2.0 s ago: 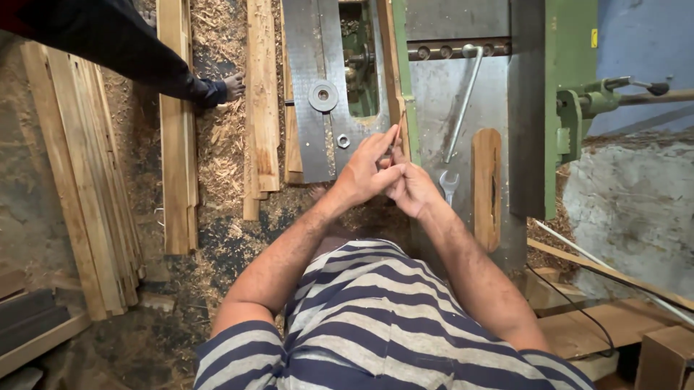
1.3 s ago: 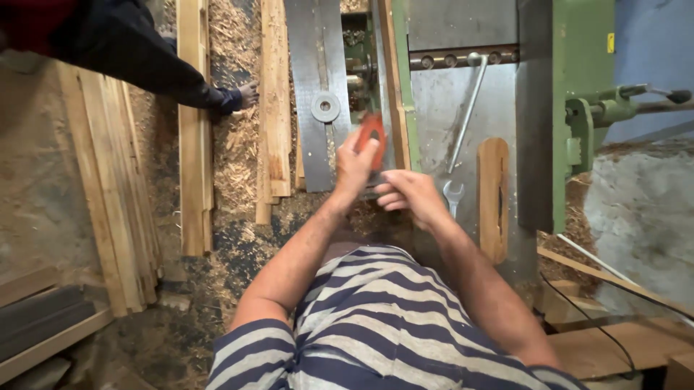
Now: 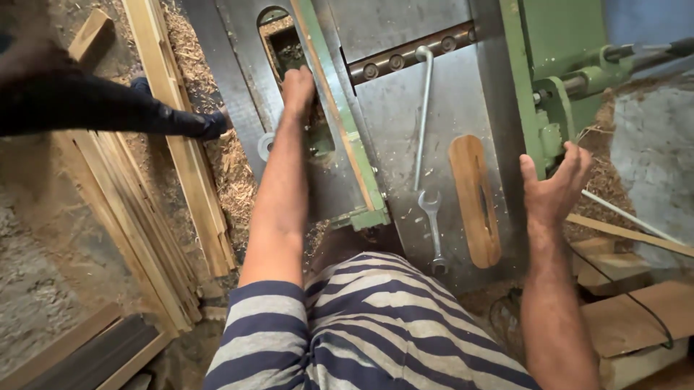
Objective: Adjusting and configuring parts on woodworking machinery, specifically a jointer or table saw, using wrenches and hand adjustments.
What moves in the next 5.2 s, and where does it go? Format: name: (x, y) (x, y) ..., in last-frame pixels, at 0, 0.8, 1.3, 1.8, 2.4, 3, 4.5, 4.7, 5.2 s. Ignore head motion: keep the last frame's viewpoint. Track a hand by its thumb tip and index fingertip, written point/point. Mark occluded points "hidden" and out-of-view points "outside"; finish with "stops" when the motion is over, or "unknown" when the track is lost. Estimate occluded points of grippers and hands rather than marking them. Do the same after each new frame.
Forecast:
round metal flange washer: (266, 146) (273, 145) hidden hidden hidden hidden (301, 104) (301, 104) hidden
left hand: (303, 66)/(305, 78) (282, 167)/(255, 131) (296, 112)/(288, 78) (296, 100)/(294, 79) (294, 87)/(293, 87) (304, 84)/(303, 80) (313, 189)/(301, 174) (313, 192)/(303, 174) (297, 97)/(295, 91)
right hand: (523, 160)/(568, 145) (532, 164)/(569, 146) (530, 165)/(569, 149) (528, 169)/(567, 153) (529, 166)/(567, 149) (529, 163)/(567, 143) (538, 166)/(575, 148) stops

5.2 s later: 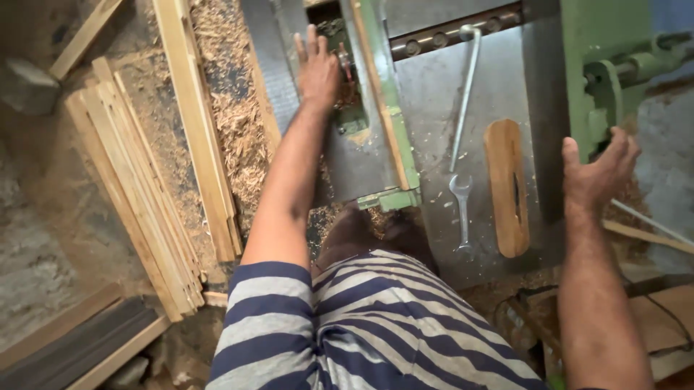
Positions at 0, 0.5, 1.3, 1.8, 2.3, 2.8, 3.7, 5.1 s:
silver open-end wrench: (462, 214) (462, 214) (462, 214) (462, 214) (462, 214) (462, 214) (465, 213) (352, 64)
left hand: (330, 72)/(329, 65) (327, 69)/(325, 64) (323, 69)/(323, 77) (326, 67)/(328, 70) (325, 68)/(322, 68) (317, 61)/(314, 64) (285, 47)/(274, 33) (265, 43)/(253, 51)
right hand: (570, 152)/(613, 135) (569, 157)/(612, 140) (570, 159)/(611, 141) (569, 158)/(612, 141) (569, 158)/(613, 142) (568, 158)/(612, 141) (449, 248)/(462, 229) (339, 62)/(333, 43)

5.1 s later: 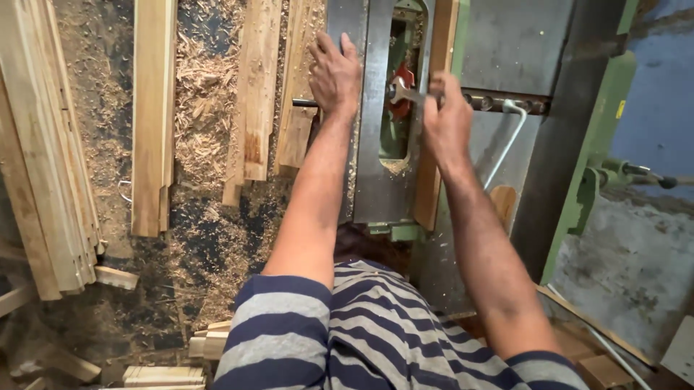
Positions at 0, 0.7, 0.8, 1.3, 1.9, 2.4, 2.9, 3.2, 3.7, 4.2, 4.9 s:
silver open-end wrench: (427, 99) (410, 61) (409, 61) (473, 80) (468, 289) (457, 254) (450, 253) stops
oval slotted wooden insert plate: (502, 206) (502, 206) (502, 206) (502, 206) (502, 206) (502, 206) (502, 206) (615, 310) (529, 282) (532, 247) (404, 79)
left hand: (340, 36)/(315, 34) (337, 39)/(313, 41) (337, 40)/(311, 41) (343, 38)/(317, 35) (410, 140)/(431, 113) (411, 193)/(417, 155) (437, 243)/(457, 223) (420, 236)/(435, 221) (350, 128)/(345, 111) (340, 98)/(311, 85) (343, 101)/(315, 91)
right hand: (429, 97)/(430, 76) (423, 3)/(422, 9) outside/(423, 13) (518, 88)/(520, 95) (491, 317)/(490, 317) (454, 289)/(458, 278) (408, 255)/(414, 241) (482, 272)/(513, 266) (439, 272)/(480, 264) (474, 277)/(490, 250) (375, 137)/(404, 118)

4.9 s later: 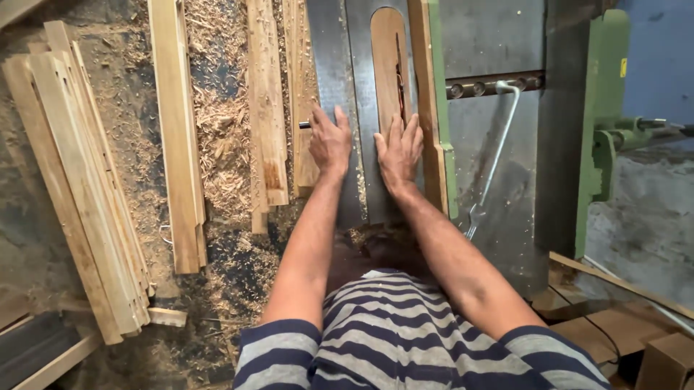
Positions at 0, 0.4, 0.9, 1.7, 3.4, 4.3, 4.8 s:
left hand: (338, 107)/(313, 104) (339, 107)/(315, 103) (303, 143)/(295, 135) (244, 322)/(239, 322) unknown
right hand: (376, 136)/(399, 114) (378, 165)/(406, 132) (419, 251)/(424, 242) (412, 219)/(406, 220) (425, 230)/(429, 225) (420, 238)/(422, 235) (419, 237)/(421, 231)

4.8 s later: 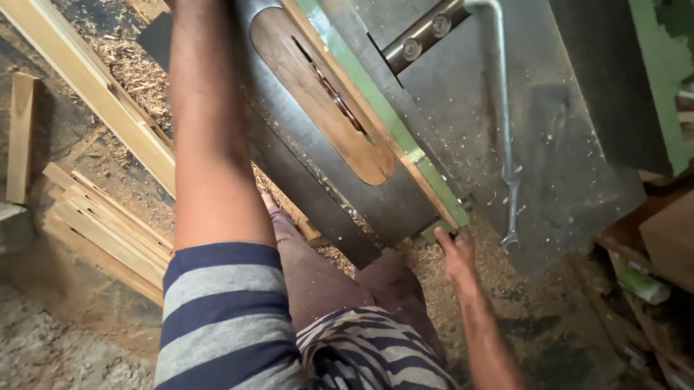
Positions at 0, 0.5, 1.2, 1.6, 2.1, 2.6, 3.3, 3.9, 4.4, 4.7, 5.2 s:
green rip fence with wooden face: (369, 95) (370, 92) (359, 115) (348, 111) (348, 110) (357, 111) (350, 85) (352, 90) (356, 95) (359, 103) (364, 116)
black locking knob: (448, 238) (445, 234) (424, 228) (417, 225) (416, 230) (415, 231) (427, 220) (420, 226) (422, 228) (432, 235) (424, 224)
right hand: (437, 229)/(439, 216) (439, 234)/(444, 219) (426, 225)/(423, 217) (428, 223)/(419, 221) (431, 222)/(413, 229) (424, 227)/(413, 225) (424, 228)/(426, 215) (432, 223)/(419, 220) (429, 224)/(424, 213) (421, 239)/(423, 221) (421, 227)/(422, 224)

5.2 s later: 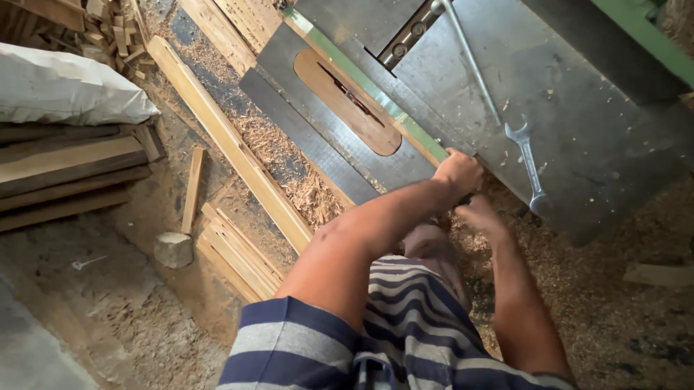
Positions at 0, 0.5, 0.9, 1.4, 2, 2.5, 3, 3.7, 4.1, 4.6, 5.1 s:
green rip fence with wooden face: (369, 90) (371, 92) (373, 94) (382, 80) (348, 115) hidden hidden hidden hidden hidden hidden
left hand: (459, 189)/(461, 180) (463, 189)/(467, 178) (471, 184)/(468, 177) (500, 178)/(497, 155) (449, 242)/(442, 220) outside (546, 371)/(558, 370) outside outside outside outside
right hand: (461, 204)/(464, 203) (459, 199)/(466, 198) (453, 210)/(463, 205) (468, 188)/(467, 185) (472, 215)/(466, 215) (519, 258)/(520, 255) (428, 212)/(425, 214) (476, 280)/(467, 276) (489, 287)/(485, 284) (541, 345)/(539, 336) outside

